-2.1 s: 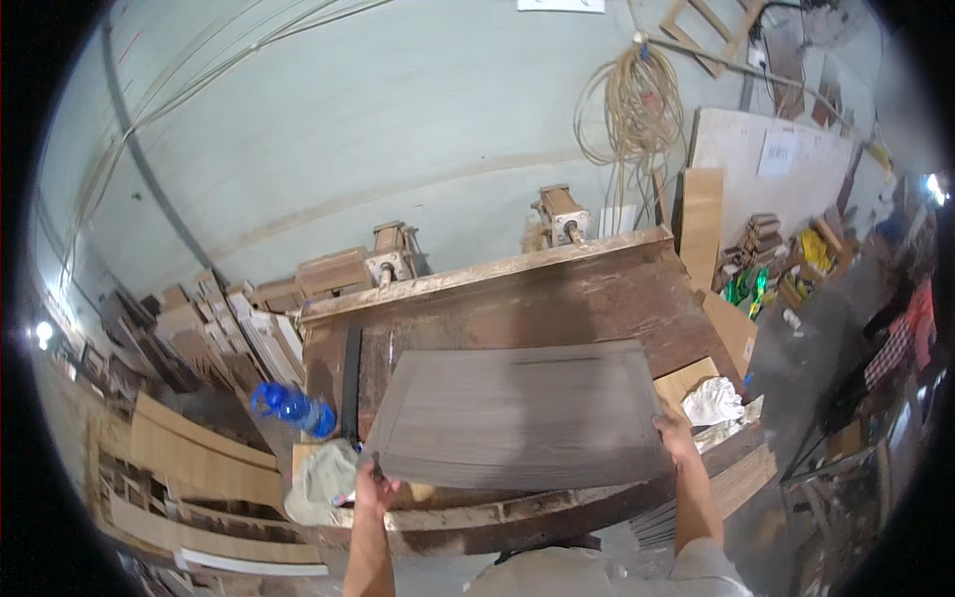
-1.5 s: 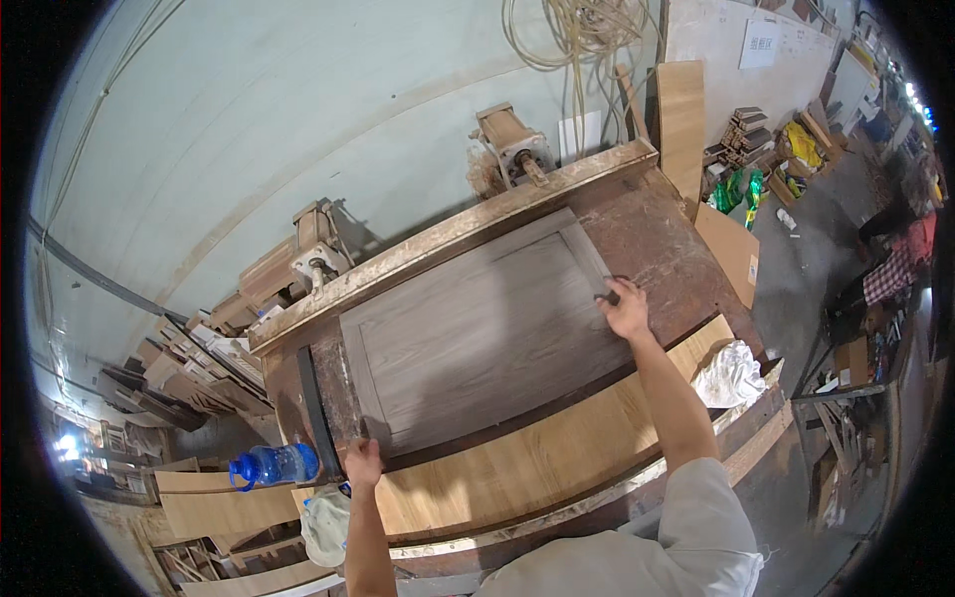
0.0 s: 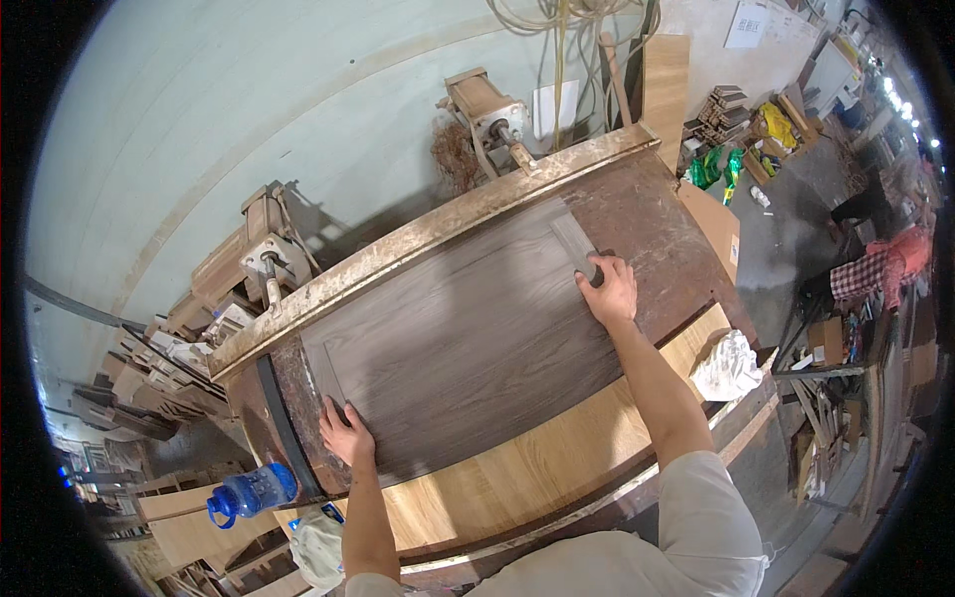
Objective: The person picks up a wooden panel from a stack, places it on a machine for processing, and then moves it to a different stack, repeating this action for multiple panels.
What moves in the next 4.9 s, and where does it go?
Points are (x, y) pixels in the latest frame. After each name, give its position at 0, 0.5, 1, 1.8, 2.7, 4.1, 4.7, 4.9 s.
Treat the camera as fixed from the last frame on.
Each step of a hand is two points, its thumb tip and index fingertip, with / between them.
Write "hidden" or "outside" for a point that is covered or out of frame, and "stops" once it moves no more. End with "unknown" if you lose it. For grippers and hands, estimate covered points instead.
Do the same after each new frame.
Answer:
grey wood-grain door panel: (455, 340) (455, 342) (453, 351) (452, 425) (660, 594) outside outside outside
left hand: (348, 405)/(326, 397) (349, 406)/(327, 399) (351, 407)/(329, 398) (304, 467)/(310, 464) (516, 465)/(517, 449) (665, 593)/(660, 583) (630, 532)/(632, 528) (645, 461)/(647, 440)
right hand: (583, 275)/(595, 257) (582, 276)/(594, 257) (585, 275)/(602, 248) (706, 281)/(690, 272) outside outside outside outside

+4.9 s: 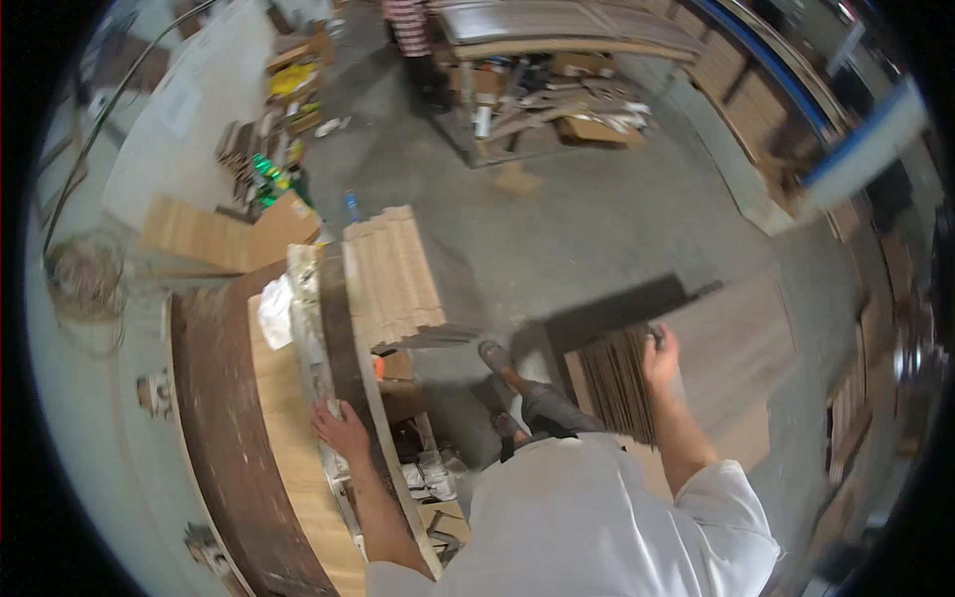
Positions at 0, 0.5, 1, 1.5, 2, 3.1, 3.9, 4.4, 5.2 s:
grey wood-grain door panel: (452, 284) (447, 280) (485, 263) (478, 210) (304, 146) (266, 476) (274, 475) stops
left hand: (341, 405)/(320, 399) (345, 419)/(304, 424) (351, 413)/(318, 417) (339, 391)/(316, 397) (294, 412)/(299, 400) (320, 593)/(329, 589) (306, 567)/(301, 578) (297, 565)/(296, 576) (296, 566)/(295, 576)
right hand: (650, 336)/(661, 324) (439, 279)/(445, 279) (480, 267)/(491, 276) (514, 217)/(529, 217) (535, 195)/(537, 146) (233, 384)/(230, 372) (239, 390)/(225, 377) stops

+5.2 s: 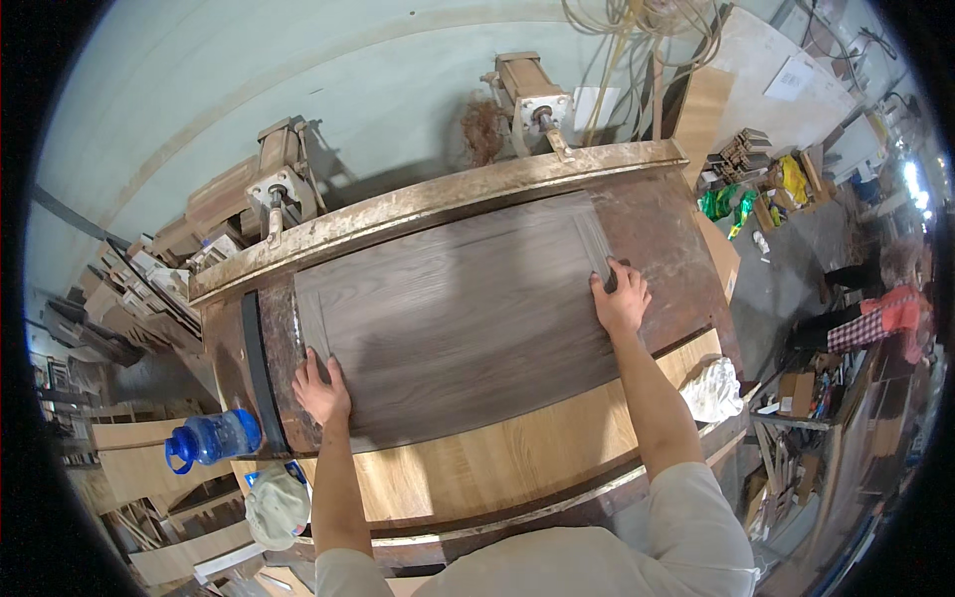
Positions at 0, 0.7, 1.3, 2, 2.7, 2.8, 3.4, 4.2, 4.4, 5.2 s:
grey wood-grain door panel: (458, 318) (462, 324) (467, 320) (459, 326) (555, 519) (568, 537) outside outside stops
left hand: (331, 361)/(308, 351) (334, 361)/(309, 350) (338, 361)/(313, 350) (262, 396)/(279, 394) (354, 461)/(372, 446) (391, 471)/(409, 452) (665, 522)/(657, 508) outside outside (634, 489)/(638, 479)
right hand: (597, 279)/(614, 260) (601, 277)/(616, 259) (605, 273)/(625, 253) (687, 273)/(671, 281) (683, 542)/(668, 513) (655, 584)/(648, 556) outside outside outside outside

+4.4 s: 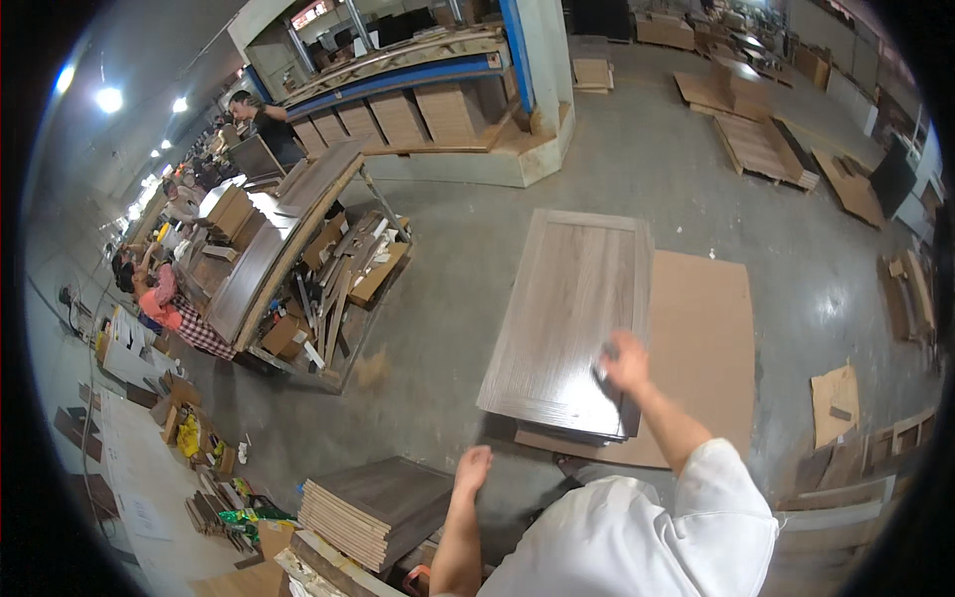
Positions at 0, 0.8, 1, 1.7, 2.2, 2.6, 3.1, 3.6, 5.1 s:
grey wood-grain door panel: (388, 493) (388, 493) (388, 493) (381, 487) (390, 452) (325, 464) (200, 536) outside outside
left hand: (488, 446)/(489, 447) outside outside outside outside outside outside unknown
right hand: (603, 359)/(614, 339) (522, 455)/(509, 431) (467, 489)/(462, 476) (374, 500)/(384, 492) (381, 450)/(390, 440) (335, 448)/(335, 434) (253, 489)/(247, 453) (311, 591)/(299, 584) outside

